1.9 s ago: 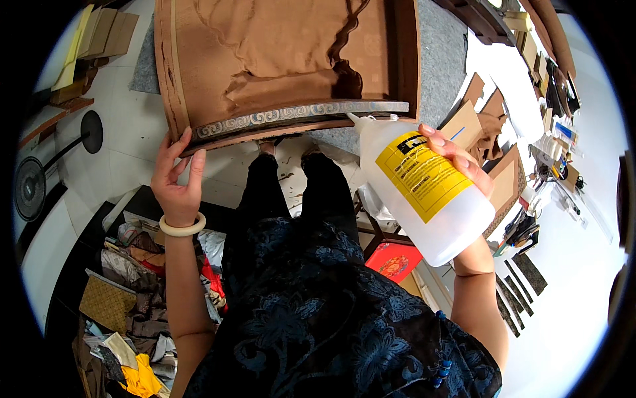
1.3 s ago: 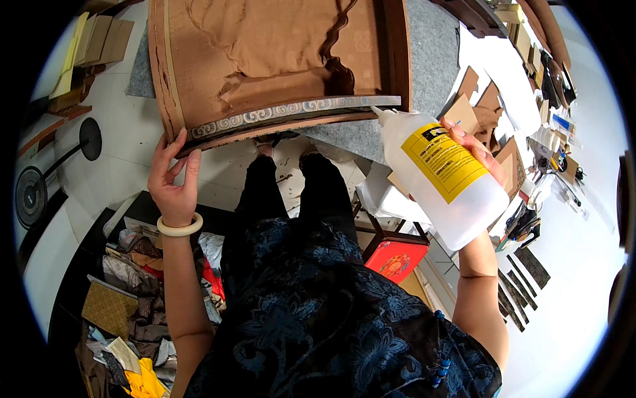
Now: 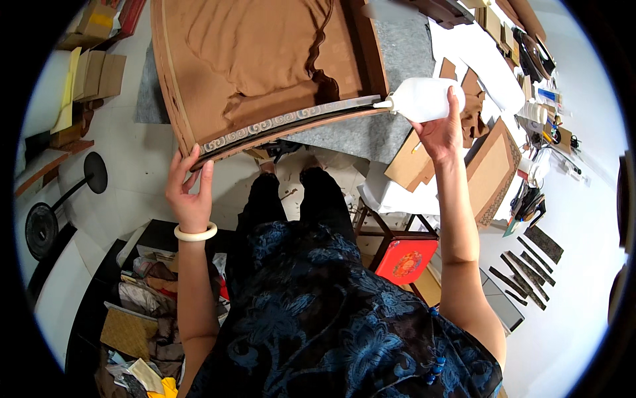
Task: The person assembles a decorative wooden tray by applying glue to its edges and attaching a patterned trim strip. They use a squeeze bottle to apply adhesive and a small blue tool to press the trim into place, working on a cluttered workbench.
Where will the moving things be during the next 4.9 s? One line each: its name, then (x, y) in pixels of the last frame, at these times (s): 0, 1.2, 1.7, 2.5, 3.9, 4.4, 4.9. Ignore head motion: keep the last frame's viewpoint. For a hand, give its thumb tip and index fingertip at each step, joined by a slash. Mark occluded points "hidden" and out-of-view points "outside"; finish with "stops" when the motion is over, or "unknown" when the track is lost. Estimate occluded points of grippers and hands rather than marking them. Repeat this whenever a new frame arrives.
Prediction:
white squeeze glue bottle with yellow label: (425, 99) (434, 52) stops
thin blue brush tool: (417, 145) (417, 145) (440, 132) (593, 180) (398, 122) (413, 128) (425, 136)
right hand: (454, 89)/(430, 89) (433, 62)/(408, 51) (427, 120)/(430, 127) (502, 102)/(497, 93) (405, 119)/(400, 117) (420, 127)/(416, 121) (423, 120)/(425, 123)

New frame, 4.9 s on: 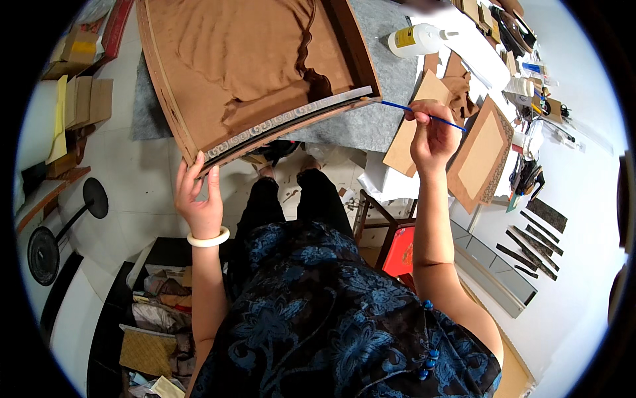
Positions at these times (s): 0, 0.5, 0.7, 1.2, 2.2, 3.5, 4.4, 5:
thin blue brush tool: (419, 114) (408, 98) (411, 100) (401, 99) (388, 101) (338, 118) (309, 126) (286, 137)
right hand: (414, 105)/(416, 108) (399, 95)/(399, 95) (397, 94)/(397, 95) (392, 95)/(391, 96) (378, 100)/(376, 99) (326, 117)/(326, 119) (301, 125)/(299, 129) (280, 135)/(277, 139)

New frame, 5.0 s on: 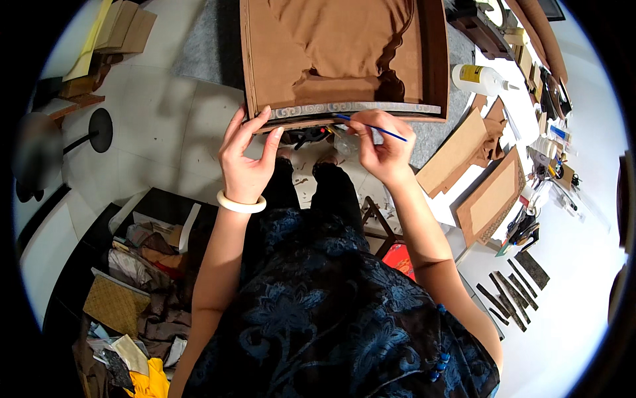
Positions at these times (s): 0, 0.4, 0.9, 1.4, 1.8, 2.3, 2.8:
thin blue brush tool: (368, 125) (340, 128) (312, 132) (317, 131) (306, 137) (417, 127) (462, 129)
right hand: (356, 121)/(355, 124) (331, 123)/(329, 124) (301, 125)/(299, 128) (301, 129)/(299, 128) (301, 130)/(295, 133) (409, 122)/(406, 120) (455, 123)/(452, 122)

